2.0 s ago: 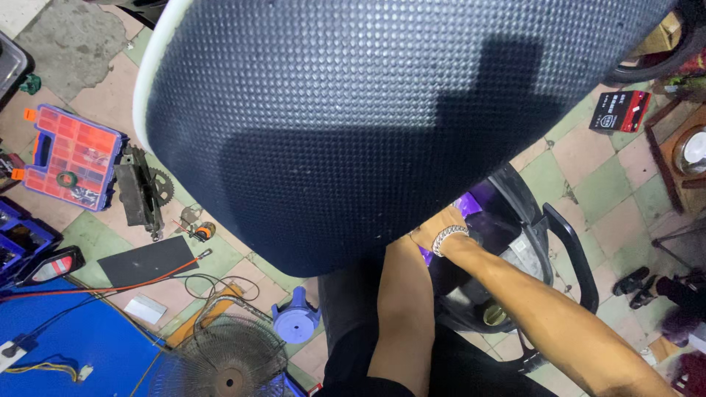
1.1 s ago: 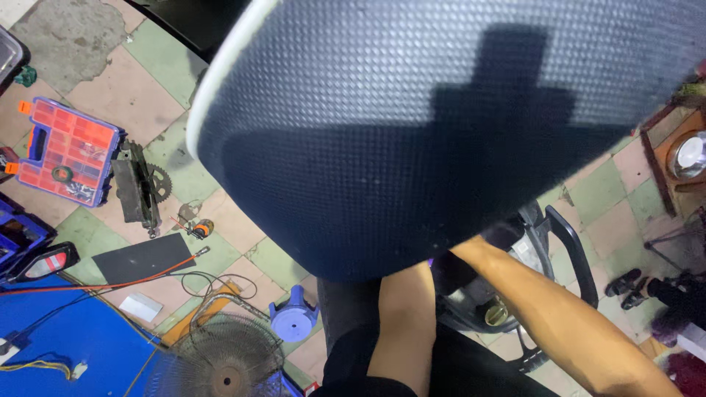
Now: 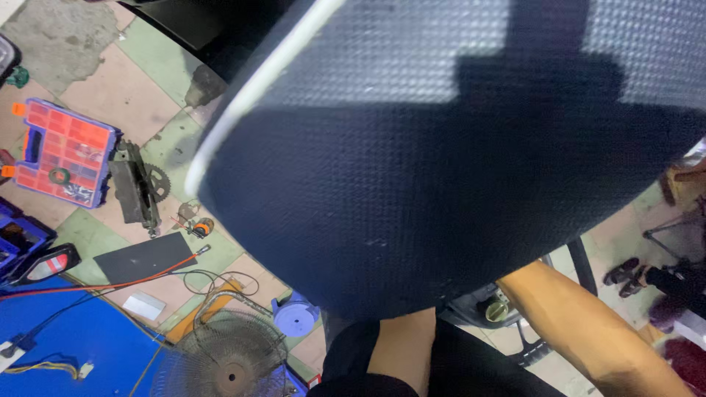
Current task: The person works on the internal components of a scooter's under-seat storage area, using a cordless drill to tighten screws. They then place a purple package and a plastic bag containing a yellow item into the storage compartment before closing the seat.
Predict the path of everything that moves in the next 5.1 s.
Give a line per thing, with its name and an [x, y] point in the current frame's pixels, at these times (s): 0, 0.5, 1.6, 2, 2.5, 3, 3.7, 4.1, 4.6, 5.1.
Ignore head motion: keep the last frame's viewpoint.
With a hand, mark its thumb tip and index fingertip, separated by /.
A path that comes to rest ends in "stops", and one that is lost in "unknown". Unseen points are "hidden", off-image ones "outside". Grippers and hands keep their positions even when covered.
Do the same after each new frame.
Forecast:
black scooter seat with white trim: [430, 143] [430, 143] [430, 143] [430, 143] [430, 143] [430, 143] [430, 143] [430, 143] [430, 143] [540, 272]
purple package: hidden hidden [442, 212] [430, 202] [424, 203] [431, 203] [431, 203] [431, 203] [431, 203] hidden
black and red cordless drill: hidden hidden [456, 285] [442, 281] [416, 301] [417, 295] [484, 337] [488, 322] [461, 321] [432, 333]
left hand: [394, 146]/[403, 144] [401, 166]/[410, 166] [443, 187]/[445, 214] [417, 192]/[400, 163] [403, 217]/[425, 201] [338, 198]/[338, 193] [417, 301]/[414, 291] [423, 294]/[418, 282] [302, 209]/[205, 172] [482, 388]/outside
right hand: [443, 224]/[449, 207] [436, 215]/[441, 198] [443, 301]/[454, 299] [431, 298]/[435, 298] [410, 315]/[419, 318] [418, 322]/[435, 307] [470, 360]/[474, 353] [478, 351]/[482, 347] [451, 348]/[462, 339] [443, 379]/[446, 356]

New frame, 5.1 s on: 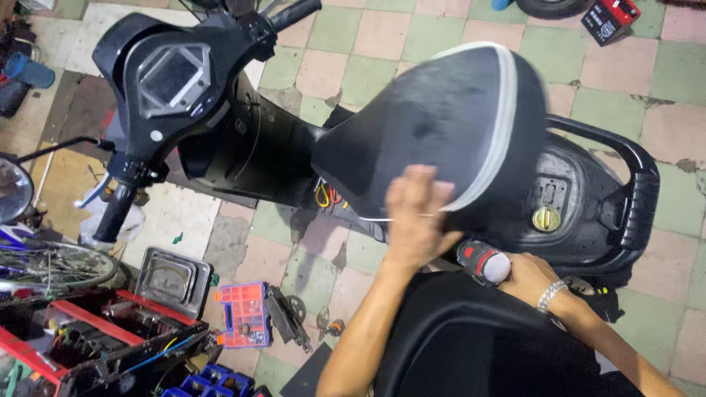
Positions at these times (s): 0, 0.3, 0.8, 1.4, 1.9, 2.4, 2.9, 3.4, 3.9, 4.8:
black scooter seat with white trim: [436, 138] [466, 170] [469, 173] [469, 179] [491, 159] [491, 159] [491, 159] [491, 159] [508, 171] [489, 183]
black and red cordless drill: [484, 262] [498, 299] [495, 322] [446, 322] [389, 295] [309, 312] [316, 299] [316, 315] stops
left hand: [459, 233]/[443, 183] [532, 244]/[571, 233] [530, 225]/[571, 200] [528, 260]/[535, 226] [347, 288]/[360, 292] [295, 302]/[305, 299] [308, 298]/[314, 299] [301, 270]/[303, 269] [393, 264]/[396, 261] [362, 220]/[367, 222]
right hand: [494, 281]/[490, 265] [513, 325]/[514, 308] [506, 343]/[507, 325] [452, 338]/[461, 322] [401, 319]/[399, 289] [307, 334]/[303, 315] [339, 303]/[340, 298] [352, 282]/[353, 278] [519, 231]/[512, 255] [490, 225]/[489, 242]

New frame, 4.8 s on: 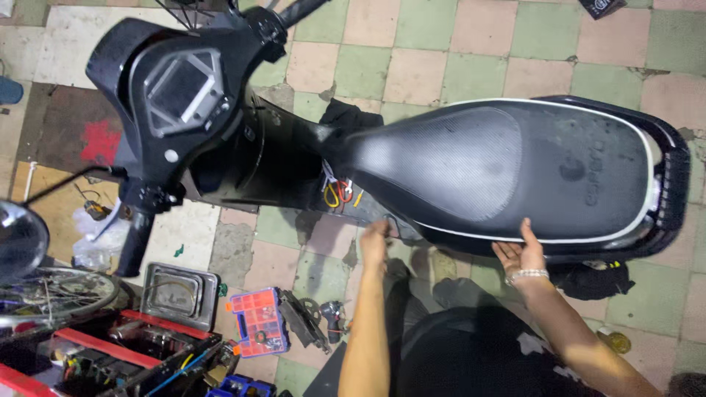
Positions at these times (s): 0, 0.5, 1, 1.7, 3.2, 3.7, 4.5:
black scooter seat with white trim: [502, 171] [508, 184] [518, 182] [358, 88] hidden hidden hidden
left hand: [383, 223]/[388, 224] [274, 118]/[274, 117] [275, 123]/[279, 118] [284, 277]/[289, 272] [30, 262]/[31, 267] [71, 237]/[70, 241] [100, 265]/[114, 259]
right hand: [523, 220]/[518, 237] [511, 220]/[492, 231] [497, 227]/[494, 231] [319, 216]/[334, 197] [41, 218]/[54, 214] [88, 219]/[106, 214] [81, 235]/[93, 224]

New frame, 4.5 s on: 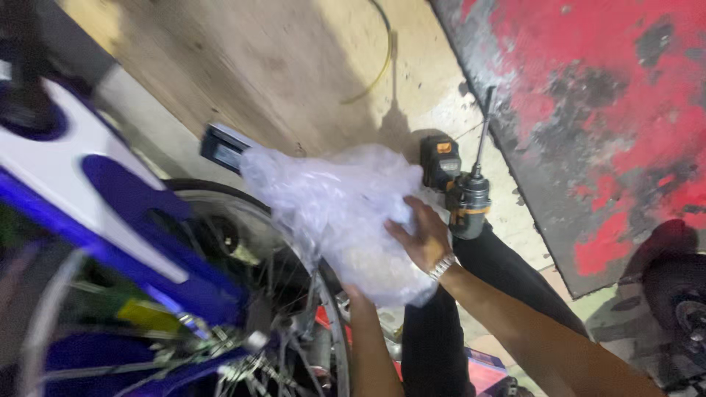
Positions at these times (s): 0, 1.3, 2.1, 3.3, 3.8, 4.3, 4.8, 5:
clear plastic bag with yellow item: [353, 221] outside outside outside outside outside outside outside
left hand: [338, 253]/[350, 236] outside outside outside outside outside outside outside
right hand: [389, 226]/[409, 199] outside outside outside outside outside outside outside

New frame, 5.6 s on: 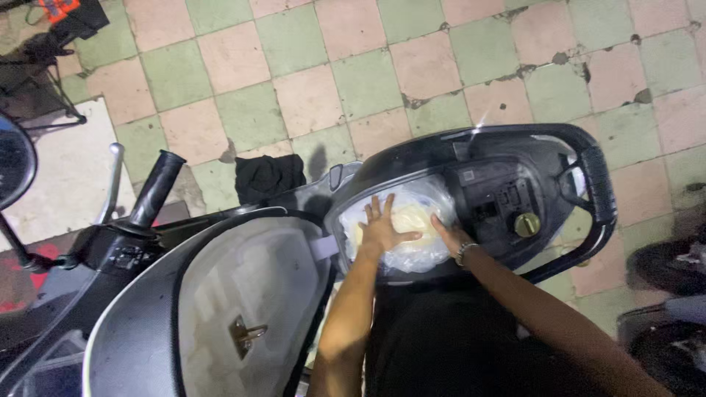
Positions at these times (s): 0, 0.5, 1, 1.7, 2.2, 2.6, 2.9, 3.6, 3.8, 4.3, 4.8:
black scooter seat with white trim: [210, 320] [210, 320] [213, 317] [439, 220] [417, 207] [410, 203] [406, 193] stops
clear plastic bag with yellow item: [403, 226] [401, 231] [416, 246] hidden hidden hidden hidden hidden hidden hidden hidden
scooter key with black fob: hidden hidden hidden [466, 311] [475, 291] [468, 292] [472, 293] [226, 274] hidden hidden hidden
left hand: [421, 241]/[390, 192] [395, 258]/[366, 226] [314, 361]/[255, 393] [479, 318]/[463, 297] [487, 292]/[476, 276] [479, 291]/[470, 280] [486, 292]/[470, 278] outside outside outside outside
right hand: [434, 217]/[439, 225] [408, 270]/[418, 260] [429, 324]/[419, 298] [500, 291]/[488, 296] [500, 214]/[514, 219] [559, 208]/[589, 188] [482, 287]/[469, 263] [223, 274]/[220, 266] [196, 261]/[186, 256] [200, 267]/[194, 260] [187, 281]/[126, 236]

